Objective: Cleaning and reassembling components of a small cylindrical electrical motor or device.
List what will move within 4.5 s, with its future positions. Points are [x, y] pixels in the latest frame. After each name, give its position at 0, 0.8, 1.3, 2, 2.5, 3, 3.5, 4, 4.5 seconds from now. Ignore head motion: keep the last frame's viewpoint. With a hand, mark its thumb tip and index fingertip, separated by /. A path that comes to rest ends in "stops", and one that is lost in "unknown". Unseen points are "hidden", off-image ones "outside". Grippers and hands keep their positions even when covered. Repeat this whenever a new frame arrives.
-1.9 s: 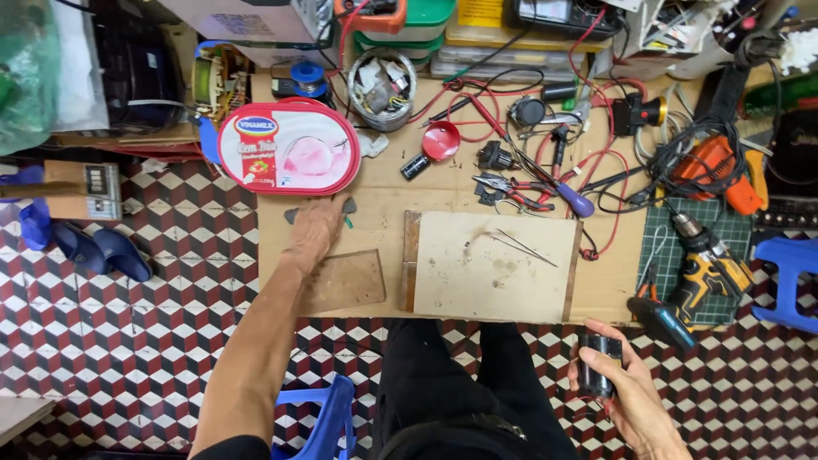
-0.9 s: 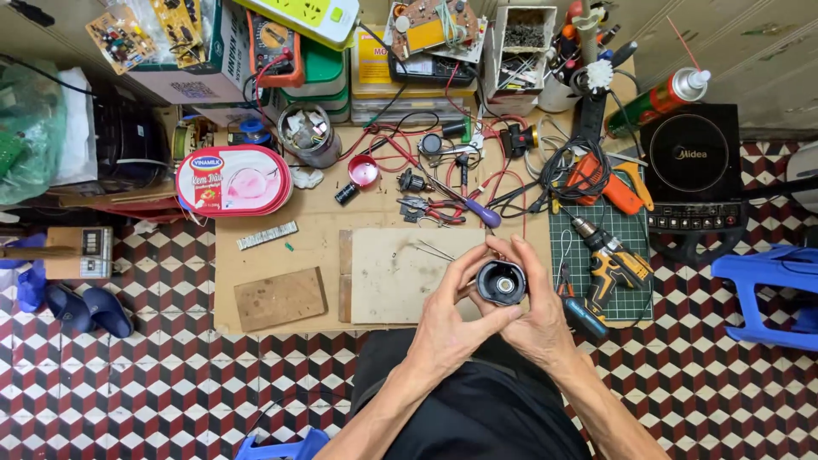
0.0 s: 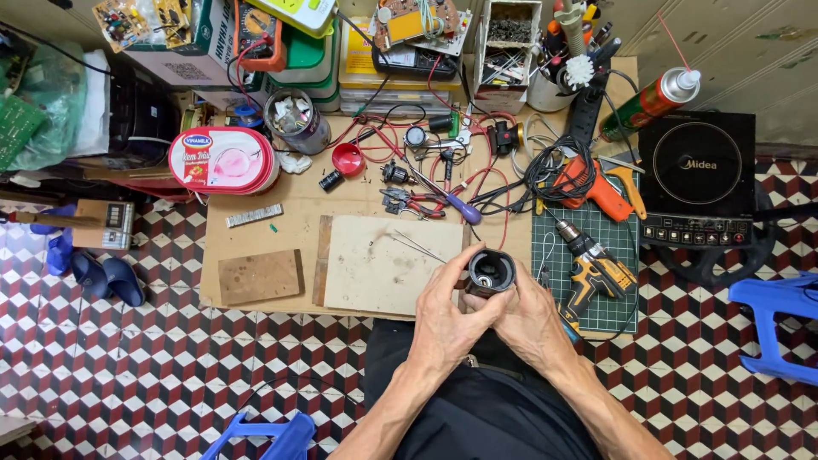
black cylindrical housing: [489, 273] [486, 274] [469, 278] [471, 263] [442, 269] [431, 270] [424, 269] [439, 277] [436, 268]
left hand: [505, 299]/[477, 245] [502, 294]/[479, 247] [486, 304]/[458, 249] [354, 239]/[343, 225] [351, 238]/[346, 233] [333, 163]/[332, 162] [345, 208]/[344, 206] [355, 214]/[354, 210] [327, 153]/[326, 151]
right hand: [472, 299]/[491, 259] [472, 290]/[485, 247] [456, 298]/[469, 255] [451, 282]/[472, 264] [424, 289]/[441, 269] [407, 286]/[427, 273] [396, 281]/[419, 273] [412, 291]/[431, 278] [412, 286]/[431, 267]

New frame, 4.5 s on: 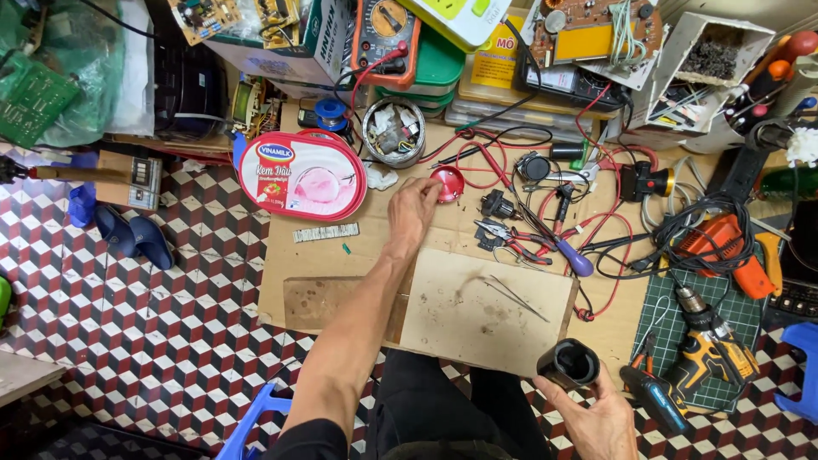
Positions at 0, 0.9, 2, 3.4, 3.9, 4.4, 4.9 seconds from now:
black cylindrical housing: [569, 364] [463, 303] [440, 330] stops
white tissue: [380, 176] [380, 176] [420, 194] [485, 262] [482, 265] [466, 268] [481, 291]
left hand: [438, 187]/[435, 182] [381, 128]/[381, 113] [397, 196]/[401, 188] [482, 272]/[485, 247] [469, 264]/[475, 252] [455, 241]/[466, 246] [446, 272]/[454, 271]
right hand: [541, 384]/[559, 358] [454, 322]/[474, 302] [458, 308]/[457, 303] [487, 279]/[491, 253] [493, 267]/[492, 253] [484, 285]/[486, 267] [511, 310]/[502, 298]

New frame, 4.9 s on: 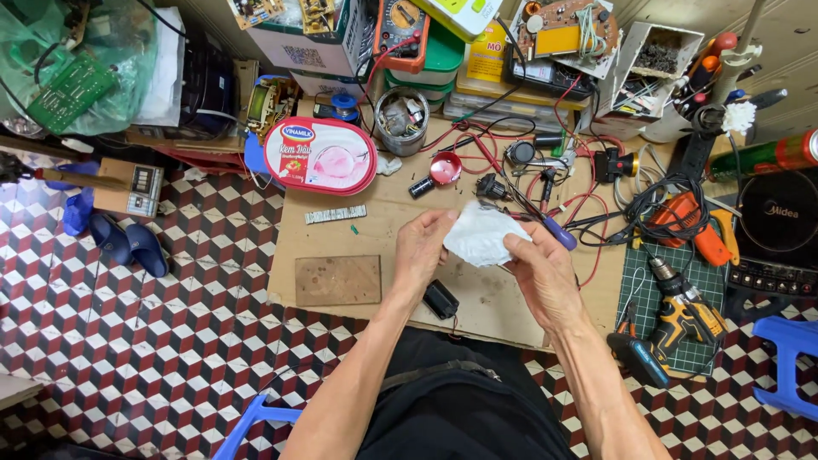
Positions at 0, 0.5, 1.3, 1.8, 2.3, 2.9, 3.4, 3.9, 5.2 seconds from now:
black cylindrical housing: [440, 300] [440, 300] [447, 301] [544, 346] [548, 346] [494, 320] [495, 316] [480, 314] [472, 320]
white tissue: [484, 236] [489, 330] [571, 366] [626, 374] [646, 387] [574, 333] [564, 321] [547, 314] [486, 318]
left hand: [455, 216]/[460, 222] [478, 339]/[479, 324] [465, 309]/[434, 300] [560, 373]/[544, 325] [567, 377]/[552, 327] [509, 341]/[489, 298] [511, 335]/[483, 292] [505, 329]/[468, 288] [495, 338]/[471, 296]
right hand: [514, 237]/[505, 232] [498, 333]/[498, 313] [581, 373]/[574, 358] [645, 399]/[645, 374] [658, 406]/[676, 391] [578, 356]/[585, 332] [573, 337]/[582, 317] [557, 331]/[562, 320] [499, 339]/[500, 325]

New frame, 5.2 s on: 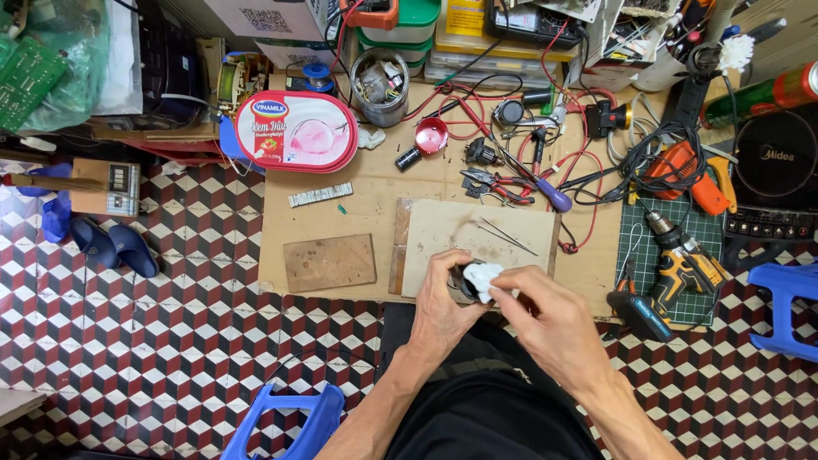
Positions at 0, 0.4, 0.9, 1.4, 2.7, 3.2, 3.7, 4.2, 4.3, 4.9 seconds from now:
black cylindrical housing: [468, 284] [462, 267] [456, 275] [442, 304] [469, 303] [446, 304] [471, 301] [498, 295] [502, 293] [486, 255]
white tissue: [482, 279] [467, 268] [454, 275] [446, 304] hidden hidden hidden hidden hidden hidden
left hand: [492, 299]/[464, 257] [482, 282]/[450, 246] [461, 289]/[444, 255] [457, 324]/[437, 276] [475, 337]/[485, 277] [457, 333]/[456, 272] [469, 330]/[482, 272] [479, 314]/[508, 270] [484, 301]/[514, 244] [451, 235]/[476, 241]
right hand: [497, 297]/[496, 284] [511, 302]/[488, 273] [484, 331]/[475, 322] [511, 348]/[500, 339] [521, 350]/[478, 329] [477, 341]/[469, 339] [474, 359]/[477, 356] [486, 316]/[479, 313] [499, 293]/[492, 289] [482, 289]/[476, 246]

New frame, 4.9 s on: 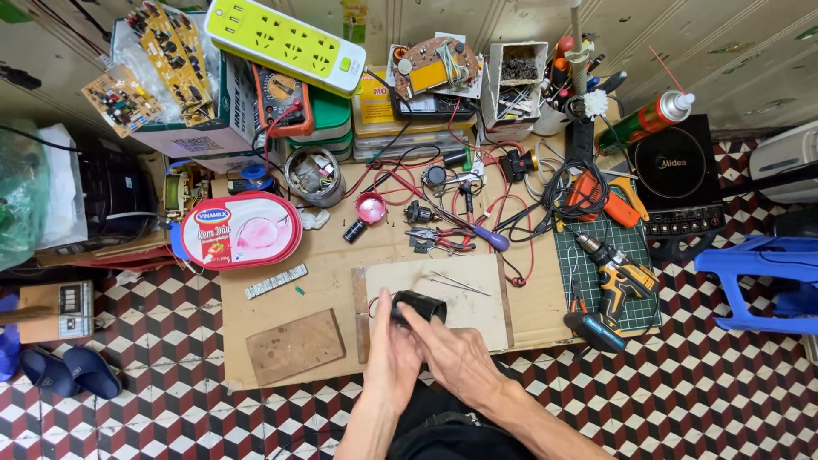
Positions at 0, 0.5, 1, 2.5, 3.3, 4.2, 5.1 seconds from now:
black cylindrical housing: [418, 309] [383, 338] [412, 400] [422, 364] [406, 373] [373, 352] [347, 341]
white tissue: hidden [388, 334] [416, 397] hidden [405, 372] [372, 350] [346, 341]
metal tweezers: [459, 282] [459, 282] [459, 282] [459, 282] [459, 282] [451, 277] [456, 304]
left hand: [382, 298]/[409, 298] [352, 325]/[369, 325] [377, 390]/[398, 383] [391, 349]/[403, 345] [372, 362]/[388, 355] [338, 343]/[367, 333] [317, 323]/[348, 325]
right hand: [420, 342]/[406, 303] [501, 223]/[497, 219] [474, 204]/[476, 201] [482, 230]/[470, 224] [487, 219]/[483, 217] [461, 288]/[464, 283] [463, 320]/[458, 306]

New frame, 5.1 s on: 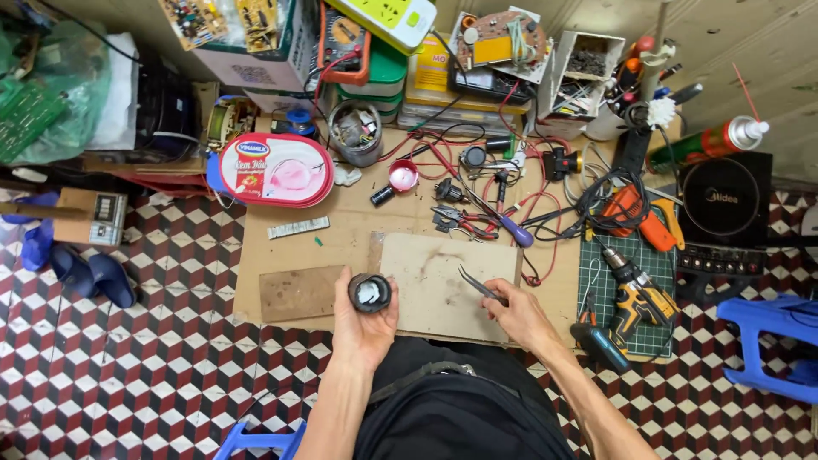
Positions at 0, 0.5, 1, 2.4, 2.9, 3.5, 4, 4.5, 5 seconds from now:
black cylindrical housing: [369, 293] [400, 278] [420, 276] [499, 230] [477, 261] [456, 280] [480, 270] [467, 275] [455, 273]
white tissue: [368, 293] [398, 278] [420, 276] [499, 229] [477, 261] [456, 281] [480, 269] [467, 274] [455, 273]
metal tweezers: [481, 285] [518, 265] [511, 251] [503, 249] stops
white bristly brush: [661, 112] [661, 112] [661, 112] [661, 112] [661, 112] [661, 112] [696, 93] [707, 89] hidden
left hand: [345, 269]/[373, 278] [378, 252]/[406, 261] [401, 250]/[424, 259] [484, 205]/[512, 217] [459, 237]/[491, 245] [437, 261]/[471, 269] [460, 252]/[489, 255] [446, 256]/[475, 258] [434, 257]/[462, 258]
right hand: [485, 301]/[482, 287] [518, 279]/[517, 271] [520, 262]/[521, 251] [692, 190]/[685, 176] [705, 119]/[697, 114] [701, 98]/[726, 65] [691, 97]/[718, 66] [691, 94]/[733, 53] [659, 38]/[661, 40]

